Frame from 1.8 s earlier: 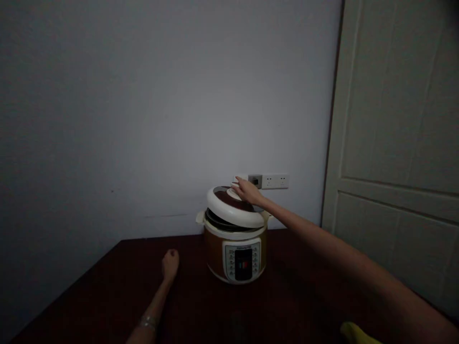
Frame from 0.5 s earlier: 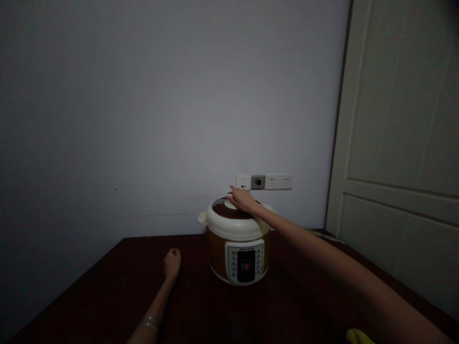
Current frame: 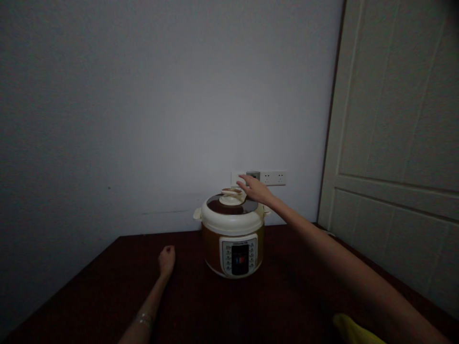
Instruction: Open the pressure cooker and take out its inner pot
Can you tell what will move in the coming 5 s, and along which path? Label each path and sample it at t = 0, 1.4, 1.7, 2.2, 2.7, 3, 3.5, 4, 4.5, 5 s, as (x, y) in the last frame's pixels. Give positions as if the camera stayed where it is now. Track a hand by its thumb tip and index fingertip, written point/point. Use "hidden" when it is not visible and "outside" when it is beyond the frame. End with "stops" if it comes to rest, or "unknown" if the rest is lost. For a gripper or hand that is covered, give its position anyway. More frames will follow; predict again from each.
left hand: (172, 247)/(174, 248) (247, 190)/(238, 190) stops
right hand: (238, 183)/(239, 177) (282, 261)/(280, 254) (282, 261)/(280, 254) unknown

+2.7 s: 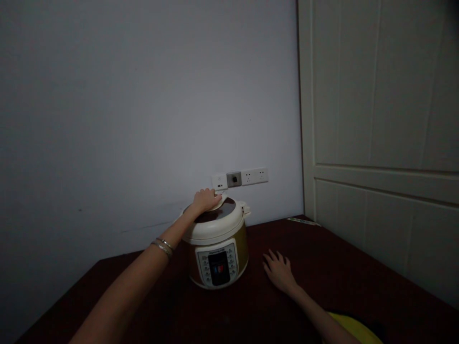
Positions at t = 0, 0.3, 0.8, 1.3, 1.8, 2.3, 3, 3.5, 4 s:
left hand: (220, 195)/(213, 196) (220, 195)/(213, 195) (220, 195)/(212, 195) (219, 194)/(212, 195) (218, 194)/(213, 197) (220, 193)/(214, 197) (218, 194)/(213, 198) (221, 194)/(210, 193) (190, 187)/(185, 190)

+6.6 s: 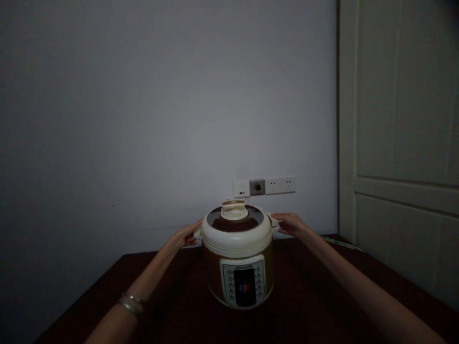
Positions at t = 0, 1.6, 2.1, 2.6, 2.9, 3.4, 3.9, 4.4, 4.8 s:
gold and white pressure cooker: (240, 270) (236, 262) (223, 256) (228, 263) stops
left hand: (207, 218)/(201, 230) (221, 212)/(220, 222) (220, 212)/(220, 222) (207, 216)/(212, 226) (195, 221)/(199, 227) (178, 249)/(180, 247) (179, 251)/(181, 251) stops
right hand: (271, 216)/(272, 216) (293, 225)/(296, 225) unknown

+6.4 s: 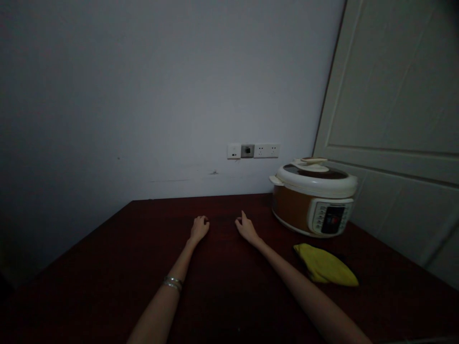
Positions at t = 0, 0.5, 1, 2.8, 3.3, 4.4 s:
yellow cloth: (326, 266) (326, 266) (323, 265) (159, 274) (215, 281) hidden
left hand: (207, 222)/(208, 221) (269, 244)/(276, 237) (312, 281)/(313, 270) unknown
right hand: (237, 221)/(239, 212) (304, 243)/(296, 243) (332, 260)/(325, 247) (174, 269)/(174, 261) (220, 268)/(215, 264) (374, 167)/(370, 168)

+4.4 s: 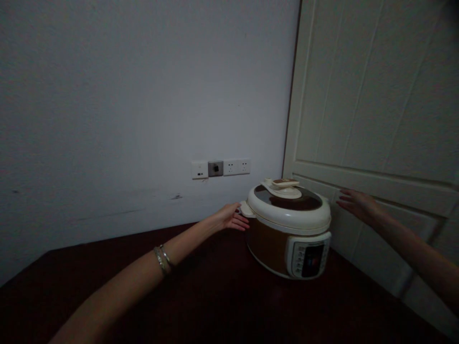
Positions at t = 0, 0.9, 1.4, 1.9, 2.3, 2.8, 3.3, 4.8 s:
gold and white pressure cooker: (288, 245) (276, 251) (234, 256) (204, 273) (193, 278) (193, 277) (194, 273) (194, 273)
white and brown cooker lid: (288, 204) (279, 203) (233, 200) (194, 219) (180, 228) stops
left hand: (241, 206)/(246, 215) (232, 200)/(237, 208) (182, 199)/(184, 203) (134, 228)/(136, 232) (118, 248)/(123, 246) (120, 241)/(117, 253) (107, 244)/(101, 251) (242, 247)/(246, 248)

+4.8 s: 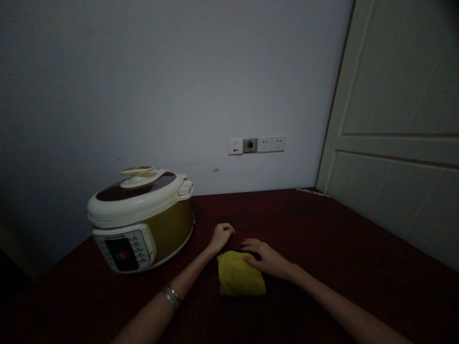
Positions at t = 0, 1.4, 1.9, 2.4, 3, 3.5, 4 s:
yellow cloth: (240, 274) (249, 277) (251, 280) (245, 271) (240, 257) (245, 220) (257, 271)
left hand: (230, 232)/(235, 234) (232, 276)/(229, 274) (223, 295)/(222, 291) (230, 259)/(230, 258) (230, 232)/(227, 232) (217, 237)/(224, 233) (219, 283)/(233, 279)
right hand: (245, 259)/(238, 252) (241, 263)/(225, 252) (238, 256)/(234, 249) (231, 257)/(218, 237) (245, 234)/(247, 231) (273, 218)/(272, 218) (290, 271)/(282, 267)

